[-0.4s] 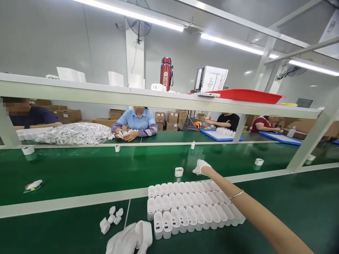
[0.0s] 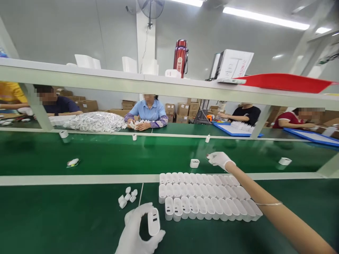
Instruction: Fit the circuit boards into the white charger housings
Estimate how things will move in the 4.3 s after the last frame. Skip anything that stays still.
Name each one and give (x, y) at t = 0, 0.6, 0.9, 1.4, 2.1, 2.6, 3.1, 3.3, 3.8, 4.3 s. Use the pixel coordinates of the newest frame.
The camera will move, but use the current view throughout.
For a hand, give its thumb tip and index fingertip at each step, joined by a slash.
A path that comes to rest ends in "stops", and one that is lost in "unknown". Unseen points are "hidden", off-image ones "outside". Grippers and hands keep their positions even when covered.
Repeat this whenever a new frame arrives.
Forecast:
white charger housing: hidden (160, 232) (162, 230) (164, 229) (166, 225) (172, 244) (173, 248) (173, 250) (177, 248) (186, 246)
circuit board with white pad: (209, 157) (169, 236) (169, 239) (167, 244) (162, 247) outside outside outside outside outside
right hand: (205, 157)/(206, 158) (176, 251)/(172, 229) (175, 247)/(180, 243) (173, 252)/(178, 244) outside/(162, 232) (174, 252)/(178, 248) outside (176, 253)/outside outside outside

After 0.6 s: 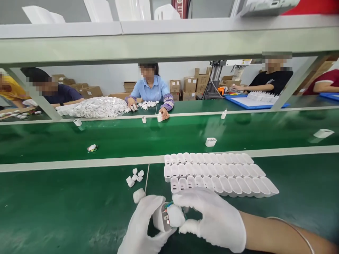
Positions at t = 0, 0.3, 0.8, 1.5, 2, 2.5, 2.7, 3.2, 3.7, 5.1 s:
white charger housing: (161, 217) (163, 216) (165, 215) (166, 213) (173, 230) (175, 234) (175, 236) (178, 237) (187, 243) hidden
white charger housing: (167, 172) (167, 172) (167, 172) (167, 172) (167, 172) (167, 172) (167, 172) (167, 172) (167, 172) (166, 180)
circuit board with white pad: (174, 215) (173, 217) (172, 220) (168, 221) (172, 233) (176, 248) (176, 245) (177, 246) outside hidden
circuit board with white pad: (93, 148) (93, 148) (93, 148) (93, 148) (93, 148) (93, 148) (93, 148) (93, 148) (93, 148) (166, 144)
left hand: (166, 221)/(160, 201) (164, 221)/(160, 200) (165, 225)/(162, 202) (168, 223)/(160, 197) (175, 253)/(168, 200) unknown
right hand: (180, 230)/(175, 211) (179, 227)/(184, 224) (178, 228)/(183, 222) (178, 248)/(167, 211) (179, 229)/(182, 225) (177, 238)/(168, 233) (181, 230)/(171, 233) (179, 233)/(173, 235) (180, 240)/(176, 250) (166, 142)/(167, 139)

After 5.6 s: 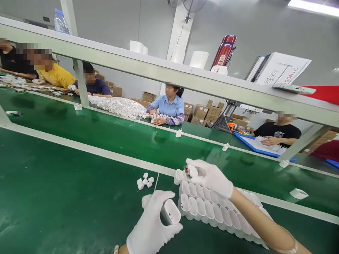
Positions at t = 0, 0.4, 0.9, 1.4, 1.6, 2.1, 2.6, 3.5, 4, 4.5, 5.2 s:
white charger housing: (171, 212) (172, 228) (176, 234) (176, 233) (175, 233) (178, 232) (183, 222) hidden hidden hidden hidden
circuit board with white pad: (191, 171) (194, 225) (193, 228) (187, 232) (186, 232) (185, 232) (179, 229) hidden hidden hidden (189, 249)
left hand: (168, 220)/(173, 204) (166, 220)/(177, 199) (168, 220)/(178, 201) (169, 220)/(177, 203) (169, 221)/(177, 207) (168, 222)/(178, 205) (168, 219)/(182, 199) outside/(185, 241) unknown
right hand: (188, 171)/(185, 160) (186, 242)/(193, 242) (180, 251)/(183, 250) outside/(184, 243) outside/(184, 234) outside/(182, 236) outside/(174, 221) unknown

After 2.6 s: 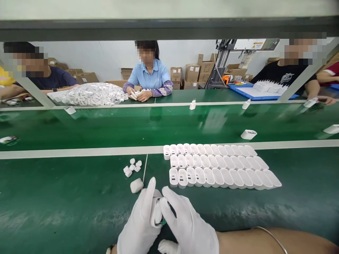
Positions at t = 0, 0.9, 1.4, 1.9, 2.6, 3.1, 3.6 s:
circuit board with white pad: (159, 213) hidden hidden hidden (166, 234) (170, 236) (171, 241)
left hand: (152, 202)/(158, 184) (179, 232)/(177, 211) unknown

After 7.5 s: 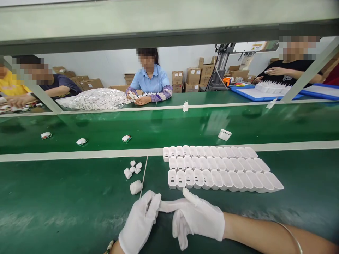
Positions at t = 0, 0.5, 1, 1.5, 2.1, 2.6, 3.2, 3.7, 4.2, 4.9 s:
circuit board with white pad: (126, 138) (126, 138) (126, 138) (126, 138) (126, 138) (126, 138) (126, 138) (126, 138) (126, 138) (195, 133)
left hand: (160, 194)/(153, 212) (161, 195)/(154, 214) (160, 192)/(154, 210) (161, 194)/(154, 212) (162, 194)/(155, 212) (164, 196)/(155, 213) (158, 194)/(155, 214) (157, 193)/(155, 214) (159, 192)/(157, 210) (164, 161)/(163, 159)
right hand: (184, 184)/(160, 212) (183, 185)/(176, 220) (182, 185)/(162, 222) (184, 183)/(161, 221) (184, 183)/(168, 229) (184, 185)/(160, 232) (185, 184)/(159, 236) (186, 181)/(161, 219) (230, 200)/(172, 176) (189, 129)/(191, 130)

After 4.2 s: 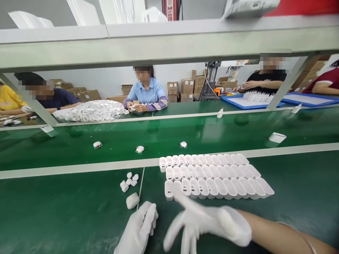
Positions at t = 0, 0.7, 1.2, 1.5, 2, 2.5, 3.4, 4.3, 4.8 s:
white charger housing: (163, 164) (160, 168) (157, 210) (158, 221) (158, 222) (160, 223) outside (171, 247) (223, 138)
circuit board with white pad: (183, 145) (190, 143) (173, 206) (169, 220) (170, 221) (169, 223) outside (171, 242) hidden
left hand: (156, 204)/(154, 224) (161, 171)/(160, 169) (158, 213)/(157, 191) (160, 222)/(157, 198) (157, 229)/(159, 201) (156, 232)/(159, 204) outside/(179, 240) unknown
right hand: (220, 207)/(168, 187) (185, 139)/(186, 139) (182, 209)/(169, 192) (180, 226)/(169, 210) (180, 227)/(183, 231) (179, 227)/(180, 230) (173, 249)/(169, 248) outside/(163, 238) (214, 131)/(215, 129)

